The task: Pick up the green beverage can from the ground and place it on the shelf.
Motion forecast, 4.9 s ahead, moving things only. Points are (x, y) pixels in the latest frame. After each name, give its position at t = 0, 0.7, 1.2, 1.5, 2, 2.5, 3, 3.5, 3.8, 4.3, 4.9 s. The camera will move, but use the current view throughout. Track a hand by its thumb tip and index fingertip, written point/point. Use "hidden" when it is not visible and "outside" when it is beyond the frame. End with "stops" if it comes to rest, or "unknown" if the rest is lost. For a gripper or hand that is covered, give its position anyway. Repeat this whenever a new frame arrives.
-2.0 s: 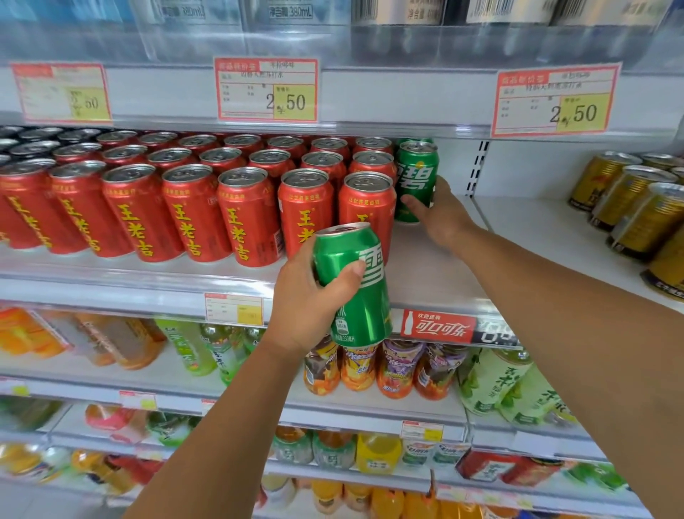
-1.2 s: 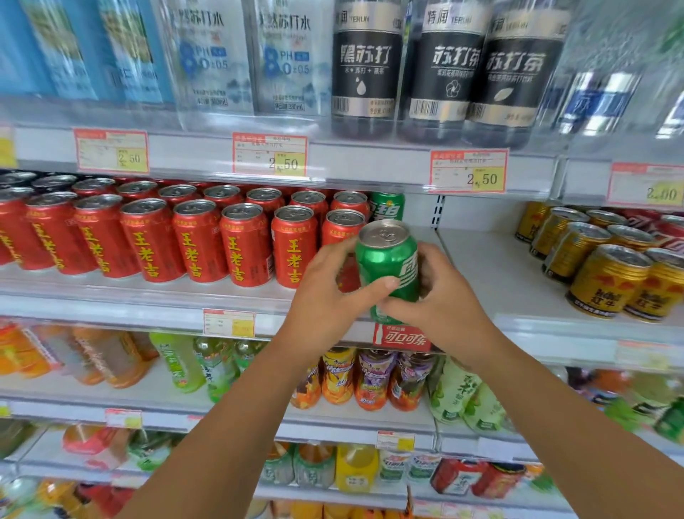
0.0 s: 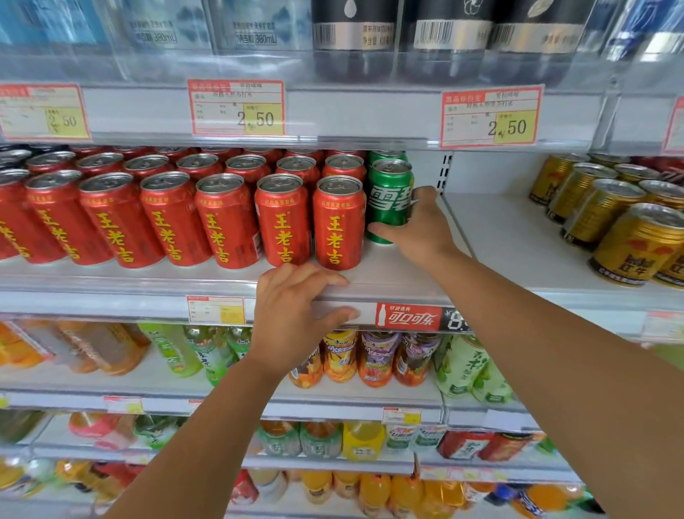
green Sprite can: outside outside outside outside outside outside (596, 475) (456, 242) (402, 227) (389, 224) (389, 224)
green Sprite can: outside outside outside outside outside outside (503, 458) (342, 316) (302, 305) (332, 298) (470, 228)
left hand: (358, 308)/(346, 283) (498, 493)/(502, 465) outside outside outside outside (519, 486)/(495, 401) (363, 322)/(342, 265) (326, 310)/(296, 253) (356, 302)/(335, 248) (409, 295)/(381, 266)
right hand: (368, 228)/(404, 202) (583, 403)/(581, 395) outside outside outside outside (575, 494)/(638, 466) (435, 254)/(473, 205) (381, 231)/(410, 201) (398, 231)/(433, 191) (439, 252)/(478, 205)

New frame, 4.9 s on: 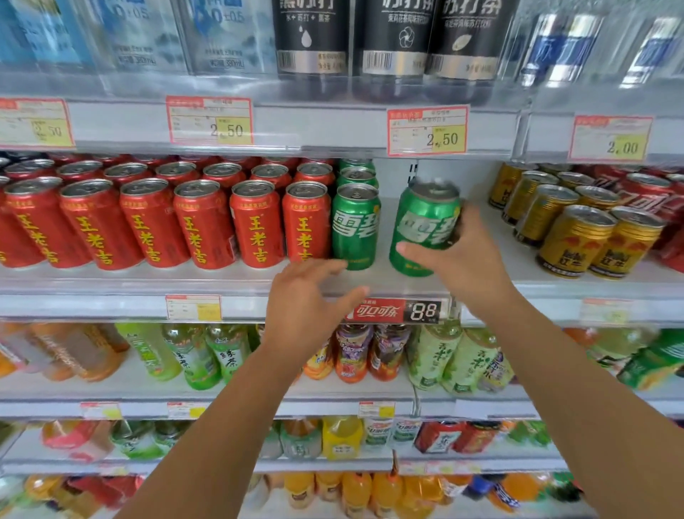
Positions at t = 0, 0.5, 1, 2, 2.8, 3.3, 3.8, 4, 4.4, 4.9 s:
green Sprite can: (424, 227) (409, 207) (402, 183) (393, 182) stops
green Sprite can: outside outside outside outside outside outside outside outside (633, 510) (645, 315)
green Sprite can: outside outside outside outside outside outside outside outside (555, 476) (525, 340)
left hand: (372, 288)/(348, 263) (381, 302)/(362, 274) (380, 301)/(360, 274) (384, 305)/(364, 269) outside outside outside outside (574, 508)/(551, 451) (549, 365)/(523, 297)
right hand: (397, 248)/(432, 207) (389, 224)/(416, 191) (392, 200)/(413, 174) (435, 218)/(441, 193) outside outside outside outside outside/(643, 509) (595, 328)/(622, 280)

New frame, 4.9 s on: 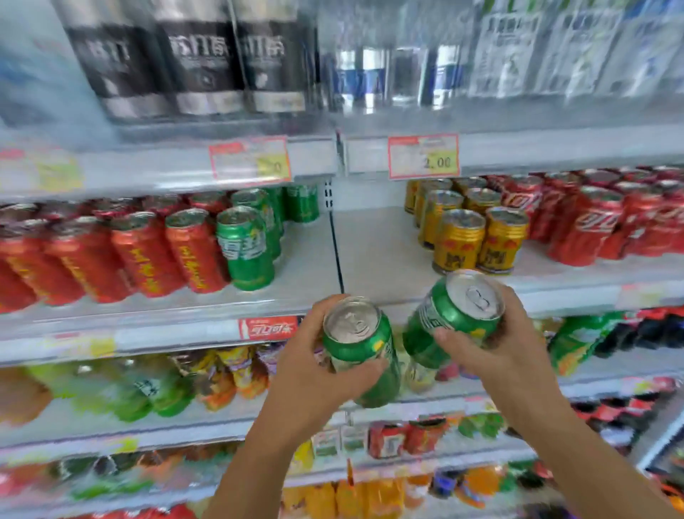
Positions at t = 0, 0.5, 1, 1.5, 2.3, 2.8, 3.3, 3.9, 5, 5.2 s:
green Sprite can: (453, 318) (318, 237) (310, 224) (299, 209) (244, 204) (244, 204) (244, 204) hidden hidden hidden
green Sprite can: (361, 350) (236, 297) (241, 304) (241, 302) (258, 279) (307, 233) (300, 224) (297, 210) stops
left hand: (387, 371)/(363, 309) (252, 286)/(235, 259) (251, 286)/(245, 263) (251, 284)/(246, 262) (277, 272)/(258, 238) (267, 324)/(255, 302) (270, 326)/(255, 301) (417, 420)/(420, 407) outside outside
right hand: (426, 332)/(454, 284) (296, 239)/(325, 216) (296, 240)/(324, 213) (294, 232)/(317, 209) (261, 322)/(276, 260) (294, 256)/(315, 228) (284, 246)/(313, 216) (463, 372)/(471, 355) outside outside

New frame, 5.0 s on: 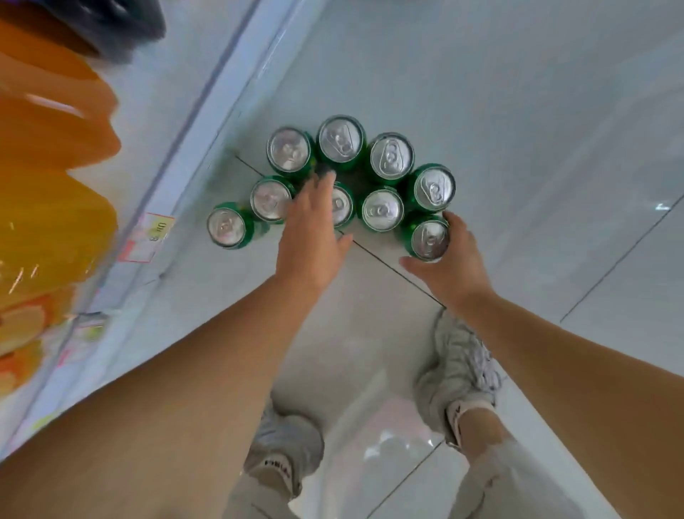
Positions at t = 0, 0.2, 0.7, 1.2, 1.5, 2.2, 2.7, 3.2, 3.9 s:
green Sprite can: (427, 238) (426, 237) (468, 450) hidden hidden hidden hidden hidden hidden
green Sprite can: (338, 205) (339, 207) (99, 404) hidden hidden hidden hidden hidden hidden
left hand: (349, 234)/(327, 171) (347, 230)/(332, 176) (229, 447)/(113, 255) unknown
right hand: (399, 260)/(439, 215) (402, 254)/(437, 220) (390, 435)/(499, 272) unknown

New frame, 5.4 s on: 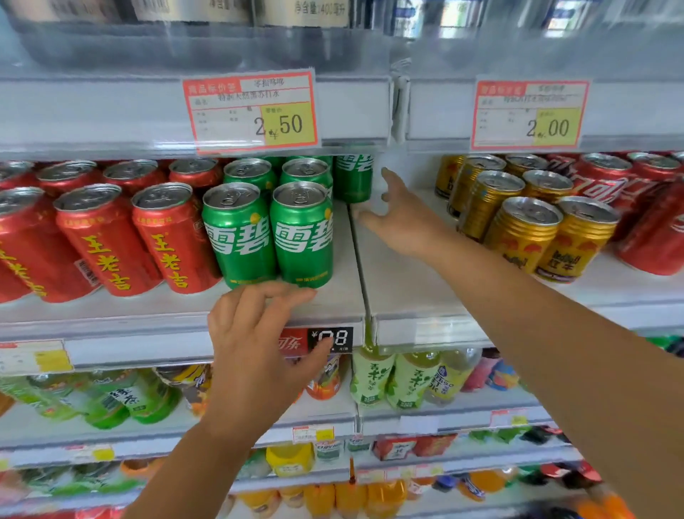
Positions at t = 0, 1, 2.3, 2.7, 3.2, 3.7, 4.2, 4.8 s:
green Sprite can: hidden outside outside (592, 439) (392, 226) (364, 195) (354, 182) (362, 190)
green Sprite can: hidden outside (521, 517) (452, 408) (292, 298) (297, 297) (295, 293) (332, 264)
left hand: (330, 338)/(311, 295) outside outside/(540, 496) (535, 468)/(483, 384) (309, 294)/(284, 265) (296, 270)/(282, 241) (293, 266)/(284, 241) (362, 275)/(316, 230)
right hand: (355, 208)/(372, 167) outside outside (602, 463)/(581, 376) (371, 229)/(396, 188) (349, 209)/(370, 180) (344, 204)/(370, 185) (342, 340)/(352, 239)

